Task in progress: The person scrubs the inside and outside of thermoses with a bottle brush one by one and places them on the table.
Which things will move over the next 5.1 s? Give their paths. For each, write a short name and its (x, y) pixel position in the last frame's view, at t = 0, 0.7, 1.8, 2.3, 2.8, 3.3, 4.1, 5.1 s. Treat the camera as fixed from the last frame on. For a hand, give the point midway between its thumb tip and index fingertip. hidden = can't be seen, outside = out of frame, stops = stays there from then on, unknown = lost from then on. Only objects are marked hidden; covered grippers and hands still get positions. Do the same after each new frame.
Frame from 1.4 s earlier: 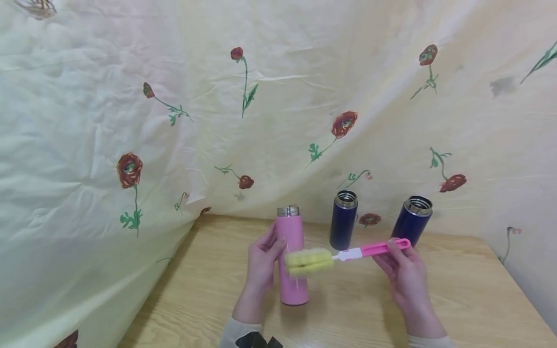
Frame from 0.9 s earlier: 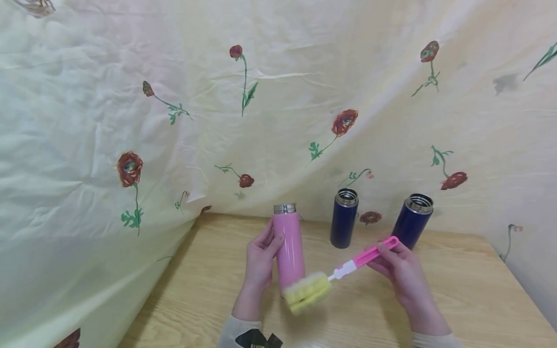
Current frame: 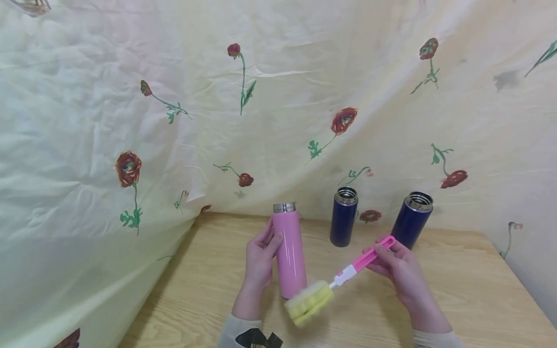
pink thermos: (289, 251) (297, 257) (300, 263) (302, 265) (304, 266) (307, 267) (297, 260) (295, 257)
bottle brush with pink handle and yellow sponge: (342, 277) (355, 251) (366, 241) (369, 239) (372, 237) (375, 236) (358, 245) (347, 276)
left hand: (288, 225) (298, 230) (309, 238) (310, 238) (310, 238) (310, 239) (299, 233) (295, 229)
right hand: (383, 247) (405, 238) (424, 239) (425, 240) (428, 240) (431, 240) (411, 239) (388, 244)

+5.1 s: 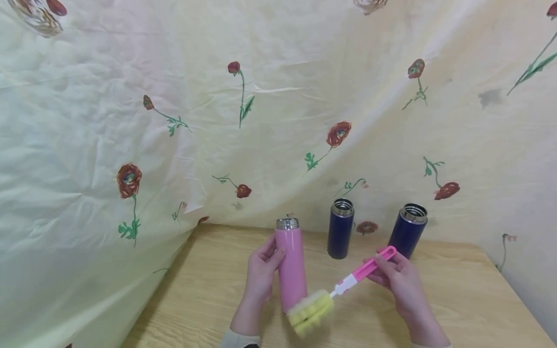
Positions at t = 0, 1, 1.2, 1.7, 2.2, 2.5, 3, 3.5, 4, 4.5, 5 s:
pink thermos: (292, 268) (303, 279) (301, 278) (304, 279) (302, 276) (300, 274) (292, 267) (290, 265) (299, 273) (306, 282) (303, 277)
bottle brush with pink handle and yellow sponge: (344, 287) (370, 250) (368, 250) (370, 248) (367, 248) (362, 249) (350, 267) (344, 285) (358, 262) (373, 245) (372, 246)
left hand: (292, 240) (309, 253) (309, 252) (310, 251) (308, 249) (305, 247) (294, 241) (291, 240) (302, 246) (310, 252) (312, 252)
right hand: (384, 254) (423, 248) (423, 248) (425, 249) (420, 246) (414, 247) (397, 250) (386, 254) (409, 248) (429, 249) (427, 249)

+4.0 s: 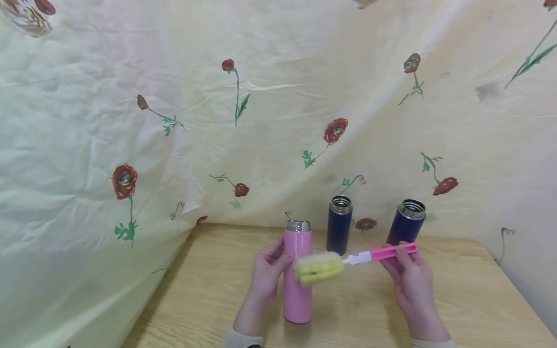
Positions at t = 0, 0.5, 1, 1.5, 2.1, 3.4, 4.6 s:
pink thermos: (298, 272) (305, 281) (301, 275) (304, 276) (297, 269) (298, 270) (302, 275)
bottle brush with pink handle and yellow sponge: (356, 259) (371, 242) (371, 243) (369, 243) (355, 253) (356, 261) (365, 249)
left hand: (300, 244) (309, 251) (311, 250) (310, 250) (298, 242) (301, 243) (311, 252)
right hand: (407, 245) (427, 246) (426, 245) (424, 245) (407, 246) (405, 245) (422, 247)

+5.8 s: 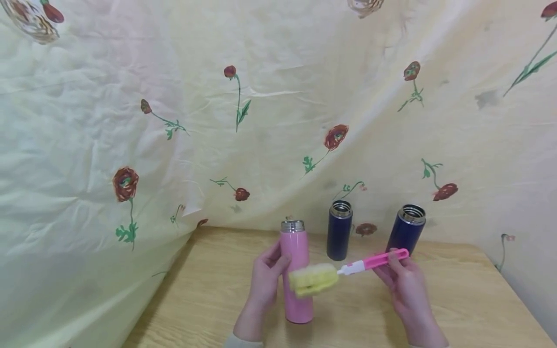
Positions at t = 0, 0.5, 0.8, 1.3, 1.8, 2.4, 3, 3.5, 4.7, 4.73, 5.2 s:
pink thermos: (297, 272) (291, 270) (291, 270) (302, 282) (302, 279) (303, 280) (304, 280) (297, 274) (301, 278) (301, 279) (305, 281)
bottle brush with pink handle and yellow sponge: (350, 269) (344, 289) (345, 290) (367, 256) (369, 256) (374, 250) (368, 254) (356, 266) (360, 270) stops
left hand: (297, 245) (292, 243) (292, 243) (306, 254) (310, 258) (311, 258) (309, 255) (298, 250) (304, 255) (304, 255) (309, 265)
right hand: (397, 252) (385, 259) (388, 259) (421, 252) (424, 251) (431, 252) (422, 254) (408, 253) (412, 253) stops

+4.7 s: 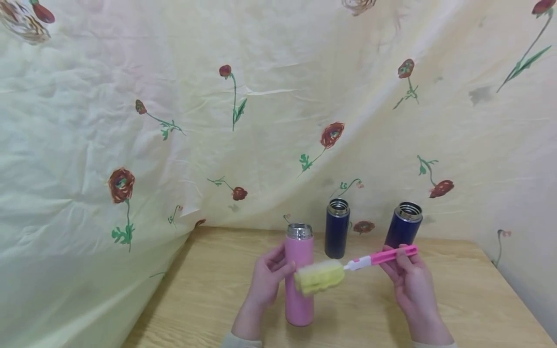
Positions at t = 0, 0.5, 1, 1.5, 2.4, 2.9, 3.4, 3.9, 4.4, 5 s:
pink thermos: (299, 275) (303, 277) (303, 279) (305, 279) (304, 278) (304, 278) (291, 263) (282, 244) stops
bottle brush with pink handle and yellow sponge: (357, 264) (358, 263) (360, 257) (369, 249) (368, 247) (366, 252) (352, 265) (345, 288) (340, 283) (342, 282)
left hand: (302, 252) (306, 261) (311, 260) (311, 256) (312, 255) (307, 253) (292, 241) (281, 224) stops
right hand: (407, 248) (410, 247) (414, 247) (426, 249) (423, 251) (419, 249) (401, 250) (392, 266) (386, 269) (388, 267)

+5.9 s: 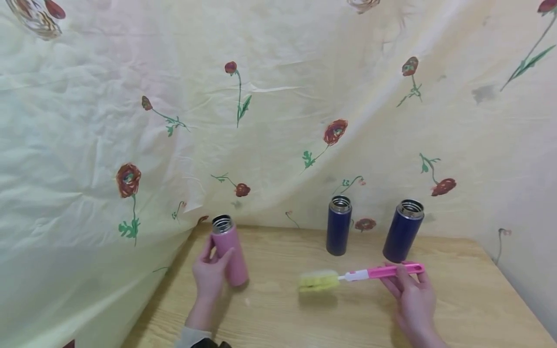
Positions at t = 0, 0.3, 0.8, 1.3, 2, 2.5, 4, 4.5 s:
pink thermos: (230, 250) (187, 257) (180, 261) stops
bottle brush with pink handle and yellow sponge: (360, 276) (360, 273) (357, 272) (360, 271) (376, 259) (401, 237) (356, 164) (344, 182)
left hand: (232, 240) (187, 248) (179, 253) (176, 255) (203, 252) (293, 228) (350, 214) (348, 214)
right hand: (409, 264) (407, 263) (405, 261) (407, 261) (428, 249) (460, 224) (369, 132) (351, 156)

